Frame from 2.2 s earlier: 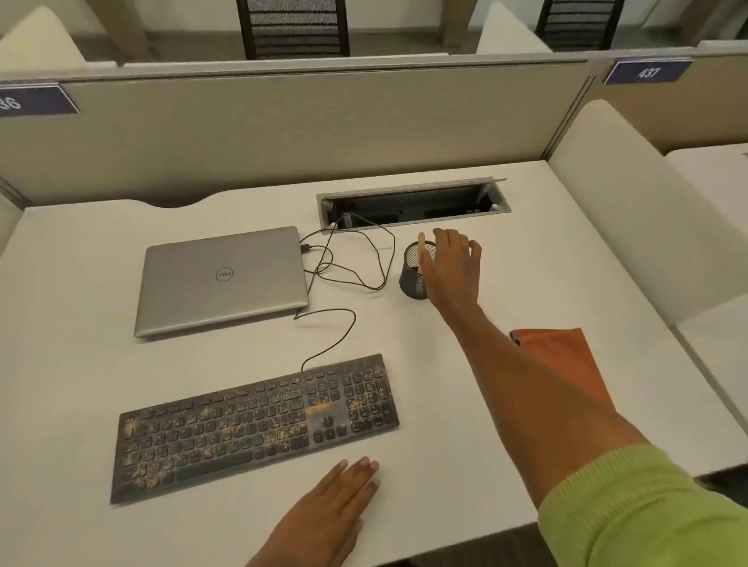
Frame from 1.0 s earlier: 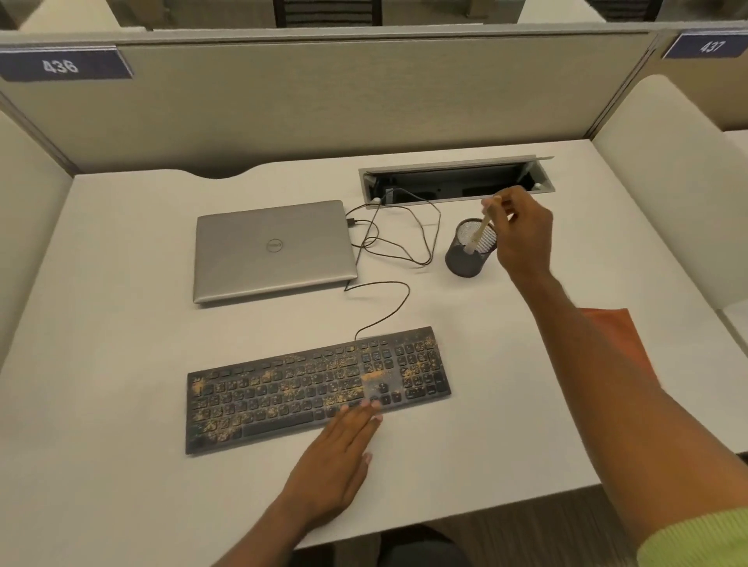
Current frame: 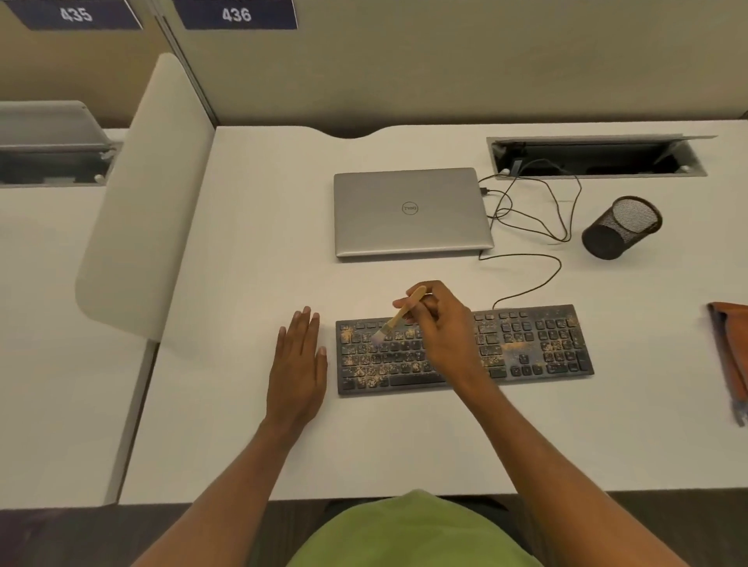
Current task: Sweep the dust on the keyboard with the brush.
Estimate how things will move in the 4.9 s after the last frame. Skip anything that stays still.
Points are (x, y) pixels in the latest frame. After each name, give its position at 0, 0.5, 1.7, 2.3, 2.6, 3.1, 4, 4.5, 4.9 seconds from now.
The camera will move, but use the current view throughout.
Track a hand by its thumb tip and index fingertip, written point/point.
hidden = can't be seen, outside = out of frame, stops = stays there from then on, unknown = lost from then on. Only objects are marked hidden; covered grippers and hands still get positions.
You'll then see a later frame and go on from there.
small wooden-handled brush: (401, 313) (379, 304) (352, 302) (360, 296) (363, 296) (367, 300) (360, 303) stops
right hand: (413, 299)/(411, 297) (387, 292)/(385, 293) (357, 290)/(355, 290) (369, 284)/(363, 286) (372, 284)/(366, 288) (378, 285)/(371, 292) (365, 290)/(360, 292) stops

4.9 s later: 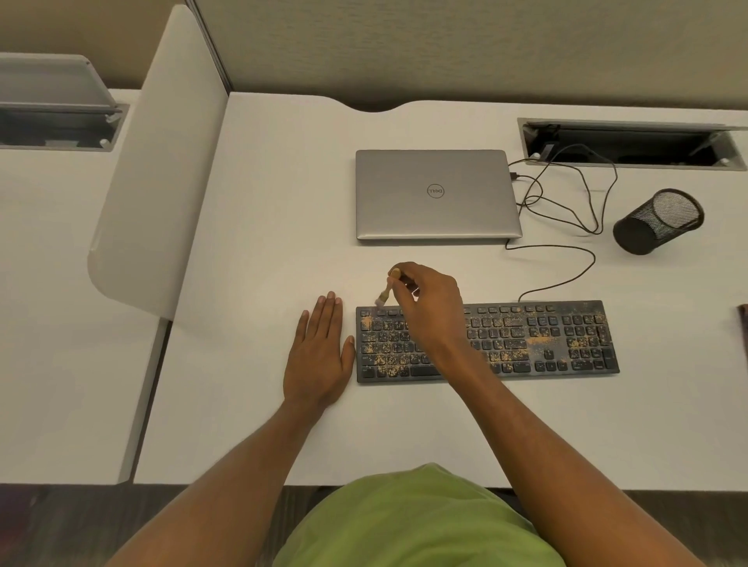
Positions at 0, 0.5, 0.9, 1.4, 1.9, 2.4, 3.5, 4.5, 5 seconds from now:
small wooden-handled brush: (388, 288) (378, 294) (387, 288) (390, 289) (392, 288) (372, 292) (380, 294) (383, 299) (392, 301)
right hand: (394, 276)/(389, 283) (384, 279)/(380, 286) (394, 275)/(389, 281) (397, 277)/(392, 283) (401, 275)/(391, 281) (382, 281)/(377, 280) (388, 282)/(382, 285) (396, 293)/(384, 288) (408, 293)/(397, 285)

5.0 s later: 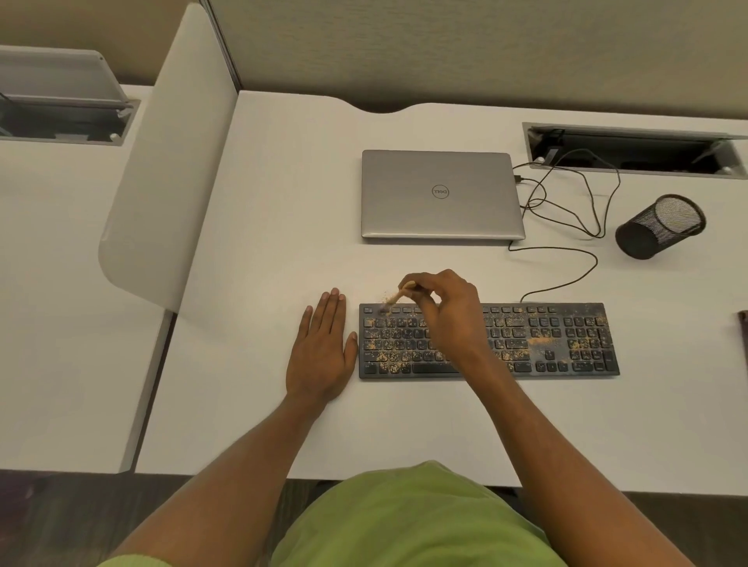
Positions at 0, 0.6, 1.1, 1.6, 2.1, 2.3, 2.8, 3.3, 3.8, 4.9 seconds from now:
small wooden-handled brush: (396, 297) (400, 302) (393, 292) (398, 290) (406, 293) (402, 295) (391, 300) (389, 306) (403, 299) (377, 300)
right hand: (412, 290)/(401, 281) (411, 296)/(402, 290) (404, 289)/(392, 284) (409, 281)/(401, 276) (415, 282)/(407, 288) (414, 284)/(407, 286) (406, 296)/(400, 290) (403, 301)/(392, 297) (405, 294)/(399, 295) (390, 297)/(383, 288)

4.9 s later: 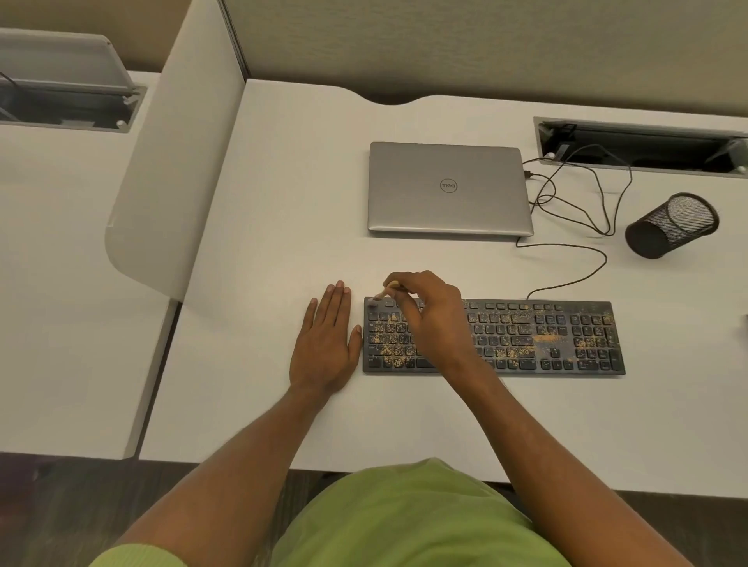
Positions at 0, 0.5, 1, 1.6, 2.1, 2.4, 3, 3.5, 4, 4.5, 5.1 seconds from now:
small wooden-handled brush: (383, 293) (375, 306) (390, 309) (391, 300) (378, 310) (397, 310) (411, 298) (412, 309) (415, 298) (417, 289) (405, 302)
right hand: (396, 290)/(389, 282) (388, 306)/(377, 301) (398, 305)/(393, 302) (403, 298)/(400, 291) (391, 308)/(384, 301) (406, 307)/(400, 306) (420, 292)/(413, 291) (428, 296)/(415, 307) (431, 290)/(418, 300) (432, 281)/(419, 291) (415, 289)/(405, 302)

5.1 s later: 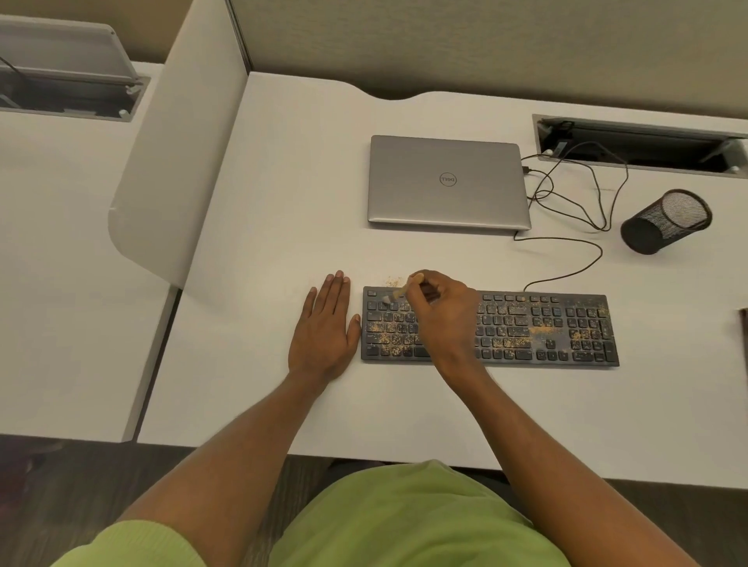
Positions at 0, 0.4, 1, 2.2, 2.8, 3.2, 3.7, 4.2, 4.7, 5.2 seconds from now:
small wooden-handled brush: (404, 289) (392, 285) (391, 290) (399, 307) (401, 308) (401, 317) (379, 314) (384, 314) (402, 307) (405, 318)
right hand: (414, 276)/(404, 289) (401, 279)/(394, 279) (405, 272)/(398, 282) (406, 297)/(403, 301) (409, 304)/(404, 301) (403, 314)/(402, 315) (391, 313)/(386, 310) (395, 312)/(389, 310) (408, 303)/(403, 301) (415, 312)/(406, 317)

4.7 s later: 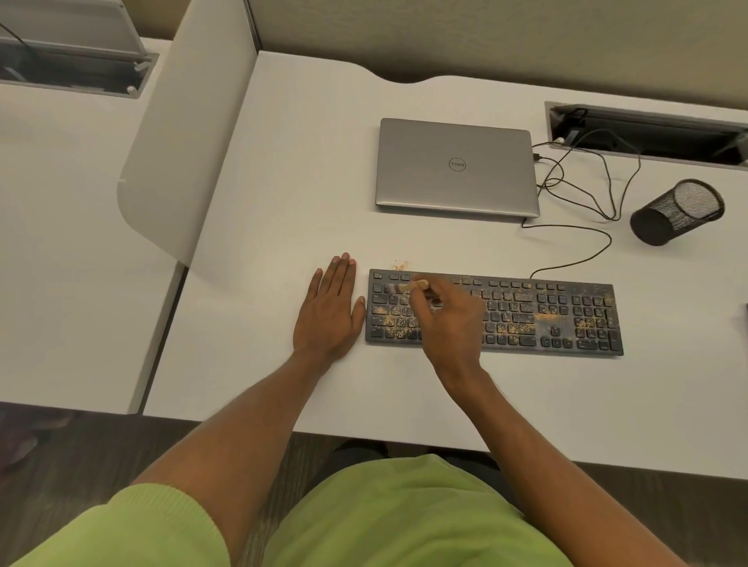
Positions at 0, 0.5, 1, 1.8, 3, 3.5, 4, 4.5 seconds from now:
small wooden-handled brush: (409, 288) (411, 298) (389, 297) (396, 299) (400, 301) (401, 304) (409, 308) (407, 310)
right hand: (415, 283)/(410, 281) (422, 292)/(412, 298) (401, 289)/(394, 292) (398, 294)/(392, 299) (404, 295)/(396, 301) (408, 300)/(401, 299) (419, 304)/(412, 308) (417, 303)/(410, 310)

